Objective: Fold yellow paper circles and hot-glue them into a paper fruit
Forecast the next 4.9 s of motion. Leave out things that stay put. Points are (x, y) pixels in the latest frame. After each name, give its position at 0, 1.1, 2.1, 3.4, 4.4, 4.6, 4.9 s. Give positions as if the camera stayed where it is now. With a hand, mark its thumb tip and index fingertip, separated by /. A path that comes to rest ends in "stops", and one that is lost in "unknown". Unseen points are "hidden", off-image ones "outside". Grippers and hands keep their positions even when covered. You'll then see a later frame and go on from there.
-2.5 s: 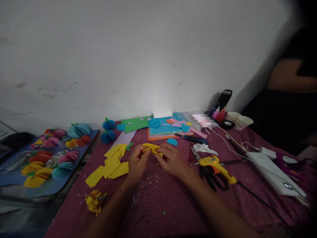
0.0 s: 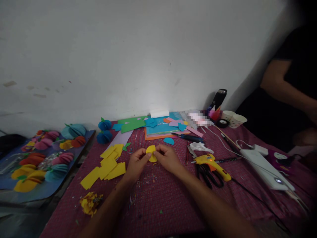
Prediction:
yellow folded paper circle: (152, 153) (151, 160) (151, 161) (148, 157) (149, 158) (150, 159) (151, 162)
right hand: (154, 152)/(156, 156) (152, 156)/(154, 162) stops

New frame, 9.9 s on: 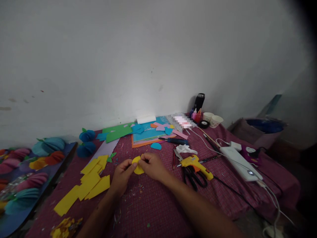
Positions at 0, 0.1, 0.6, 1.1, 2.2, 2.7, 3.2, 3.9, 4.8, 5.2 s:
yellow folded paper circle: (138, 165) (138, 165) (137, 165) (137, 165) (136, 161) (134, 160) (132, 159) (134, 160) (138, 160) (138, 159)
left hand: (137, 164)/(137, 166) (137, 164)/(137, 166) (136, 163)/(135, 166) (137, 162)/(135, 166) (134, 160)/(134, 163) (133, 159)/(131, 164) (135, 161)/(131, 168) (135, 161)/(130, 168) (134, 160)/(131, 162) (135, 161)/(132, 161)
right hand: (140, 162)/(142, 167) (140, 162)/(142, 167) (157, 143)/(165, 131) (160, 141)/(168, 129) (141, 162)/(136, 155) (141, 162)/(141, 162) (135, 167)/(137, 167) (138, 164)/(138, 166) (141, 160)/(142, 162) (141, 161)/(142, 161)

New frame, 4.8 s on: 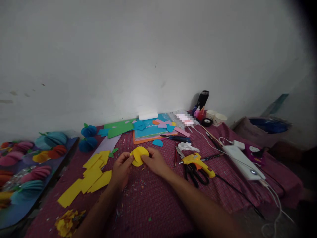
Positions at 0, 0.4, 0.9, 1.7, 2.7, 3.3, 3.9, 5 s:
left hand: (135, 156)/(133, 158) (137, 157)/(134, 157) (136, 157)/(137, 160) (136, 156)/(134, 162) (135, 156)/(133, 160) (137, 160)/(136, 163) (136, 157)/(134, 155) (137, 158)/(134, 153)
right hand: (143, 157)/(144, 159) (143, 157)/(143, 157) (143, 159)/(142, 159) (137, 164)/(140, 159) (144, 155)/(142, 144) (141, 154)/(144, 154) (143, 153)/(143, 154) (143, 155)/(146, 157)

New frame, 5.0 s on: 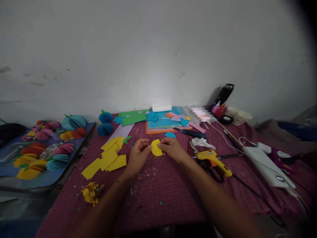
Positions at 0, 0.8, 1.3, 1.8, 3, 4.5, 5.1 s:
yellow folded paper circle: (156, 148) (168, 167) stops
yellow hot glue gun: (211, 158) (211, 158) (210, 156) (213, 155) (190, 159) (186, 161) (187, 161)
left hand: (151, 146)/(149, 142) (163, 175)/(170, 175) (166, 177)/(166, 178) (165, 176)/(164, 178) (165, 177)/(164, 175) (164, 173)/(164, 173) (165, 173)/(164, 172)
right hand: (158, 145)/(160, 147) (194, 177)/(193, 178) (217, 165)/(212, 161) (218, 164)/(214, 158) (183, 166)/(185, 164) (183, 166)/(185, 172) (183, 167)/(187, 174)

